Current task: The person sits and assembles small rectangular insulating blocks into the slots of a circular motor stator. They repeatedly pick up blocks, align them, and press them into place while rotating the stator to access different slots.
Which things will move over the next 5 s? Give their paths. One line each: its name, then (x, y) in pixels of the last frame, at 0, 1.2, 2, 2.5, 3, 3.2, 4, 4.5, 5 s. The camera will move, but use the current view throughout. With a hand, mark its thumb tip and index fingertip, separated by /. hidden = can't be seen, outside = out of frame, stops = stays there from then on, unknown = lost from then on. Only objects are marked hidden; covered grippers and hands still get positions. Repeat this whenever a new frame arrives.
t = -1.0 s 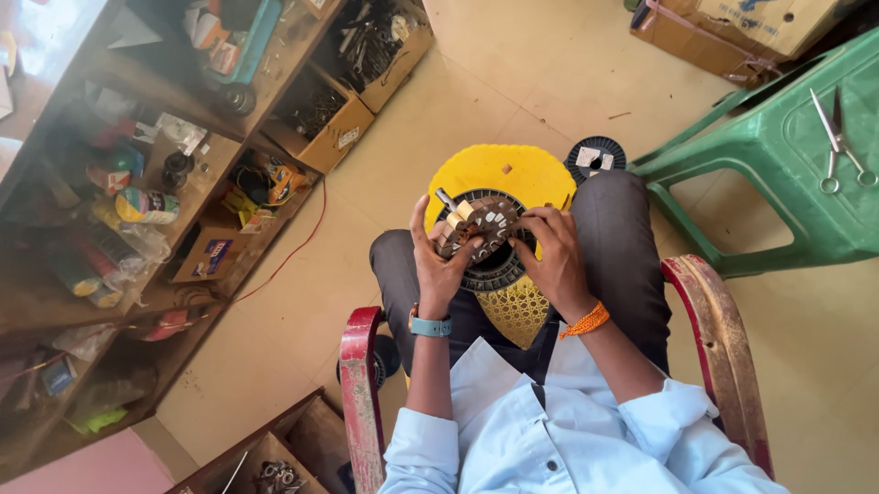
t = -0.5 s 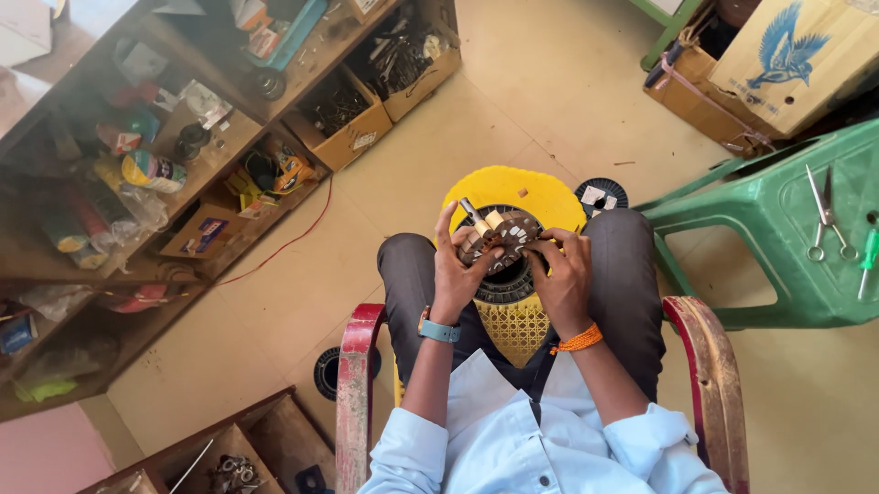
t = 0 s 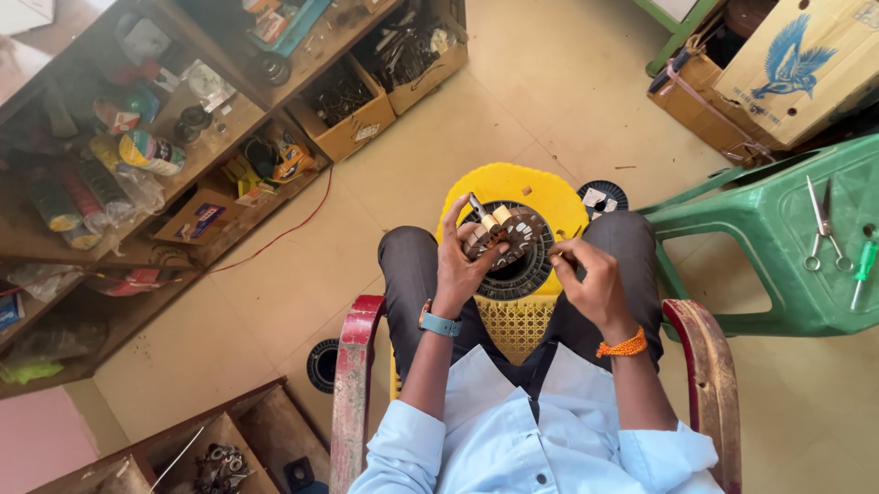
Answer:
left hand: (506, 247)/(467, 195) (507, 233)/(480, 180) (503, 235)/(489, 202) stops
right hand: (554, 258)/(557, 252) (534, 244)/(530, 246) (532, 235)/(527, 243) (530, 229)/(526, 238) (529, 226)/(524, 234) (528, 225)/(525, 235) stops

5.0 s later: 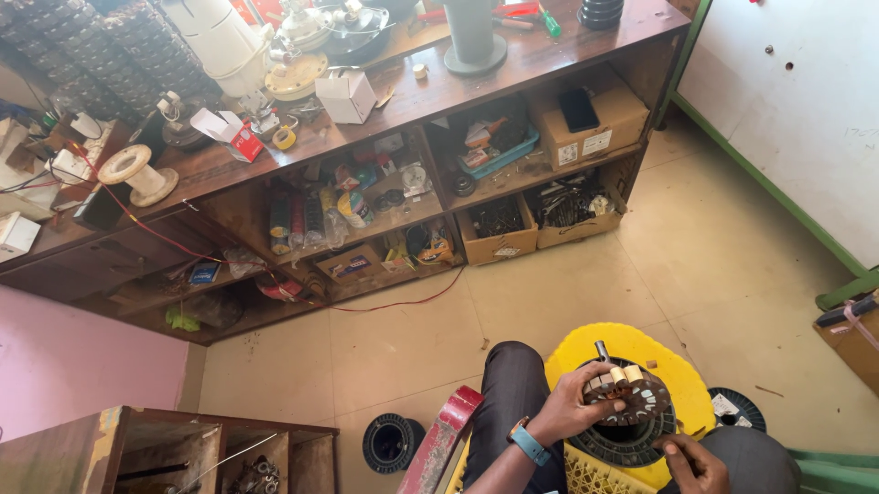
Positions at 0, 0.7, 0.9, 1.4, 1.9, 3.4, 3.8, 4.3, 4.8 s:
round motor stator with metal shaft: (624, 395) (623, 393) (624, 394) (623, 395) (623, 395) (610, 405) (603, 404) (605, 409) (616, 417)
left hand: (633, 405)/(627, 370) (631, 403)/(627, 371) (632, 404)/(626, 371) (632, 406)/(626, 372) (632, 405)/(626, 372) (606, 420)/(603, 392) (596, 414)/(590, 384) (602, 421)/(597, 391) (616, 435)/(607, 400)
right hand: (658, 417)/(649, 426) (657, 417)/(649, 424) (657, 420)/(648, 426) (657, 422)/(647, 428) (656, 420)/(647, 425) (657, 460)/(653, 457) (650, 456)/(644, 451) (655, 458)/(645, 460) outside

